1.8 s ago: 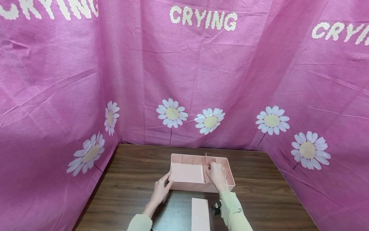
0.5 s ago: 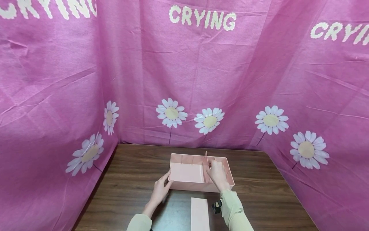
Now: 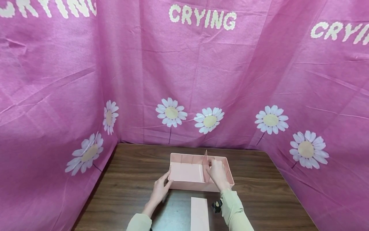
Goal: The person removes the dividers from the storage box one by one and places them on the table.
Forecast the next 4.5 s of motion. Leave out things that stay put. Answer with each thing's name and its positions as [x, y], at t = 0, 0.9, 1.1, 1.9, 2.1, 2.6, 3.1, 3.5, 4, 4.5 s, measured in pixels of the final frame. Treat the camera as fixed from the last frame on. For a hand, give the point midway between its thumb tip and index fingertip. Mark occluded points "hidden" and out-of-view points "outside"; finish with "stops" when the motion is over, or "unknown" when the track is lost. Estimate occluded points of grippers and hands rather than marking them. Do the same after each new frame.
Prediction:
pink plastic divider: [206, 166] [206, 165] [206, 166] [207, 165] [207, 165] [207, 165] [208, 164] [206, 164] [197, 174] [191, 187]
right hand: [212, 166] [213, 165] [213, 165] [215, 165] [215, 165] [216, 166] [217, 163] [216, 165] [207, 174] [202, 188]

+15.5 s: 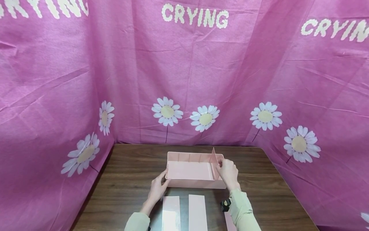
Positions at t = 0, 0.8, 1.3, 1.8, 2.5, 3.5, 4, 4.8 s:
pink plastic divider: [214, 163] [215, 163] [215, 162] [215, 162] [216, 162] [227, 167] [243, 176] [264, 203]
right hand: [223, 167] [224, 166] [225, 166] [225, 165] [227, 164] [238, 170] [256, 180] [282, 209]

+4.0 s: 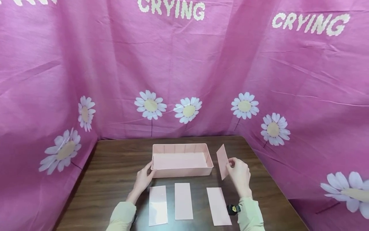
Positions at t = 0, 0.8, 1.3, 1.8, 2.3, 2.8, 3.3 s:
pink plastic divider: [223, 162] [242, 185] [246, 195] [246, 201] [247, 202] [246, 202] hidden
right hand: [234, 164] [257, 188] [262, 201] [262, 208] [256, 212] [255, 214] unknown

